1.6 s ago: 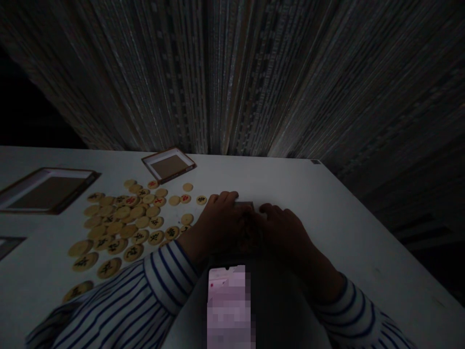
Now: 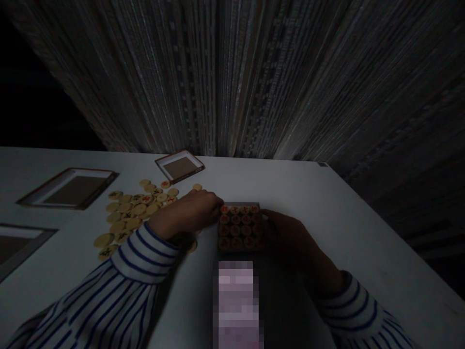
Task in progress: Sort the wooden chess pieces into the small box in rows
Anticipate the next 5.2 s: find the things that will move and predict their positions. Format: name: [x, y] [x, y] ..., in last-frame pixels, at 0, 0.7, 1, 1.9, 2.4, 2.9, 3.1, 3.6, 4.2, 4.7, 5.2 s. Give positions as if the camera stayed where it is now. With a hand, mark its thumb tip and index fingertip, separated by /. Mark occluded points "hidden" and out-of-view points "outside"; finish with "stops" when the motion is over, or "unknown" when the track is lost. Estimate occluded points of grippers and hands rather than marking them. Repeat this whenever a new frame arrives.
left hand: [220, 210]/[219, 217] [219, 210]/[218, 217] [217, 211]/[220, 217] [218, 210]/[220, 217] [217, 193]/[216, 198] [205, 188]/[201, 194] [178, 192]/[179, 192] [133, 205]/[142, 208] [135, 235]/[138, 235] [168, 270]/[166, 254] [170, 271]/[159, 263]
right hand: [264, 220]/[255, 212] [262, 220]/[254, 211] [262, 220]/[254, 212] [263, 220]/[254, 213] [268, 214]/[268, 219] [273, 211]/[269, 215] [275, 212]/[269, 205] [270, 215]/[269, 214] [264, 207]/[263, 202] [200, 258]/[197, 256] [198, 262]/[195, 261]

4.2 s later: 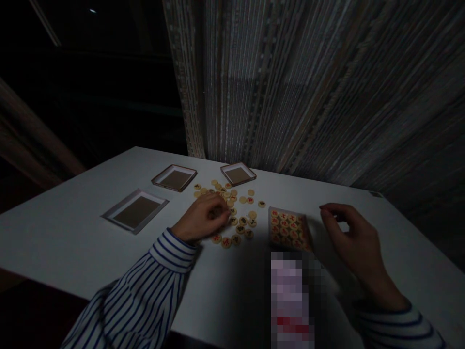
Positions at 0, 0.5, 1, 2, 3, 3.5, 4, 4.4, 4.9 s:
round wooden chess piece: [236, 239] [234, 240] [235, 241] [243, 238] [256, 228] [255, 227] [256, 229] [258, 230] [263, 230]
round wooden chess piece: [249, 235] [249, 235] [249, 235] hidden [262, 228] [260, 227] [260, 234] [265, 234] [270, 235]
left hand: [229, 212]/[227, 213] [240, 243]/[237, 233] [239, 245]/[231, 238] [249, 237]/[251, 229] [256, 236]/[261, 228] [255, 227]/[257, 225] [257, 227]/[260, 225] [258, 228]/[259, 226] [263, 228]/[264, 224]
right hand: [323, 213]/[320, 210] [265, 240]/[261, 239] [263, 243]/[258, 243] [263, 241]/[259, 242] [268, 234]/[263, 221] [265, 239]/[261, 227] [265, 241]/[260, 232] [267, 240]/[263, 231] [270, 239]/[268, 230]

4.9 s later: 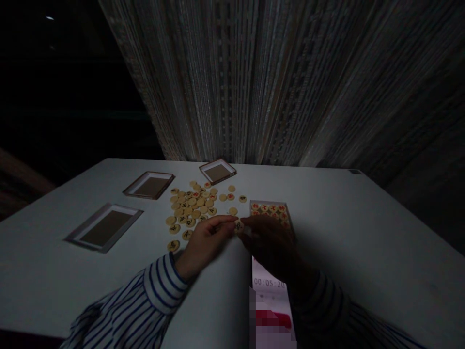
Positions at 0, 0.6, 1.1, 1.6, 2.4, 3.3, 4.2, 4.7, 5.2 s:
round wooden chess piece: [239, 226] [259, 210] [260, 217] [263, 224] [261, 230] stops
round wooden chess piece: [247, 230] [268, 217] [277, 221] [286, 224] [287, 233] stops
left hand: [236, 224]/[239, 220] [257, 209]/[259, 204] [262, 218]/[265, 216] [262, 225]/[266, 223] [257, 225]/[260, 225] stops
right hand: [243, 235]/[241, 226] [259, 218]/[255, 208] [266, 228]/[261, 220] [293, 229]/[287, 216] [295, 236]/[290, 226] [292, 239]/[287, 233] [292, 239]/[286, 231] [292, 238]/[285, 231] [295, 234]/[289, 228]

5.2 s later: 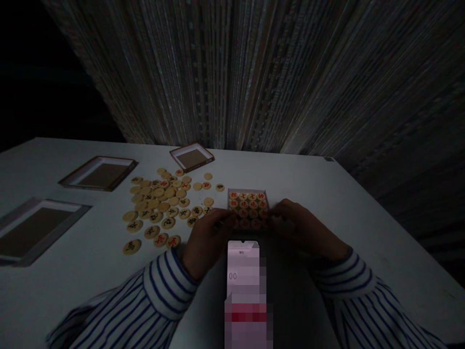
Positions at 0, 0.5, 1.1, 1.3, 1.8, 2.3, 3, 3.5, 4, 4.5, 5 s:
round wooden chess piece: [152, 232] [152, 232] [152, 232] [152, 232] [152, 232] [152, 232] [151, 232] [154, 231] [149, 220] [155, 212] [157, 208]
left hand: [233, 217]/[237, 218] [236, 227]/[238, 225] [224, 244]/[229, 242] [210, 249]/[217, 248] [138, 184]/[145, 185] [137, 201]/[146, 202] [147, 239]/[159, 225] [148, 239]/[156, 227] [147, 226]/[153, 216] [151, 220]/[154, 208] [153, 218]/[160, 204]
right hand: [273, 223]/[268, 217] [280, 206]/[278, 211] [278, 205]/[275, 206] [274, 204]/[271, 204] [239, 198]/[238, 199] [199, 190]/[199, 192] [181, 216]/[185, 223] [182, 216]/[185, 222] stops

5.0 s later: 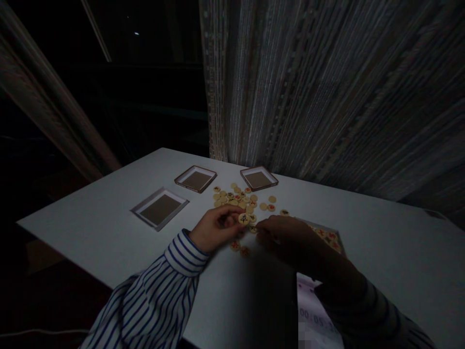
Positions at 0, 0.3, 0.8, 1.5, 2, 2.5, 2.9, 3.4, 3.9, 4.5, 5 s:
round wooden chess piece: [243, 218] [242, 215] [245, 217] [278, 224] [321, 221] [320, 234] [324, 242] [325, 243] [324, 244] [309, 244] [308, 255]
round wooden chess piece: hidden hidden [289, 241] [306, 237] [322, 231] [325, 237] [328, 244] [330, 244] [330, 246] [333, 250] [327, 259]
left hand: [244, 226]/[245, 215] [244, 223]/[244, 211] [246, 224]/[245, 213] [281, 234]/[275, 218] [325, 230]/[317, 215] [326, 245]/[320, 228] [326, 248]/[328, 235] [320, 243]/[324, 237] [318, 242]/[318, 241] [304, 235]/[302, 234] [301, 235]/[301, 234]
right hand: [264, 235]/[261, 238] [265, 235]/[262, 238] [294, 245]/[284, 241] [316, 247]/[305, 245] [337, 238]/[326, 234] [330, 243]/[320, 231] [330, 252]/[321, 235] [332, 256]/[325, 239] [334, 257]/[328, 240] [340, 265]/[334, 250] [334, 266]/[329, 260]

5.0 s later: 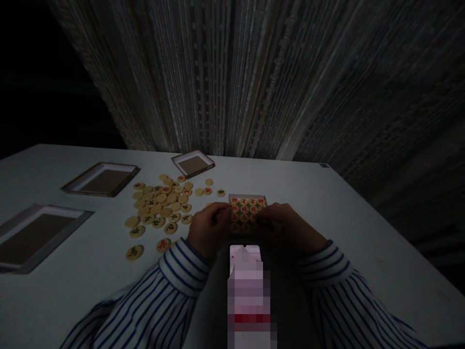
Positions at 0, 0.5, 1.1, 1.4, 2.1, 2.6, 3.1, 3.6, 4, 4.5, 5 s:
left hand: [229, 210]/[231, 209] [230, 210]/[232, 210] [230, 211]/[232, 211] [230, 211]/[232, 212] [231, 211]/[233, 211] [230, 211]/[233, 211] [229, 213]/[231, 212] [229, 220]/[234, 213] [229, 220]/[234, 214] [229, 214]/[232, 209] [204, 195]/[205, 195]
right hand: [259, 228]/[256, 224] [258, 229]/[261, 231] [259, 231]/[257, 227] [255, 231]/[251, 225] [255, 231]/[252, 227] [260, 230]/[255, 222] [273, 210]/[267, 205] [269, 210]/[261, 208] [269, 208]/[262, 205] [275, 203]/[270, 202] [280, 196]/[282, 210]

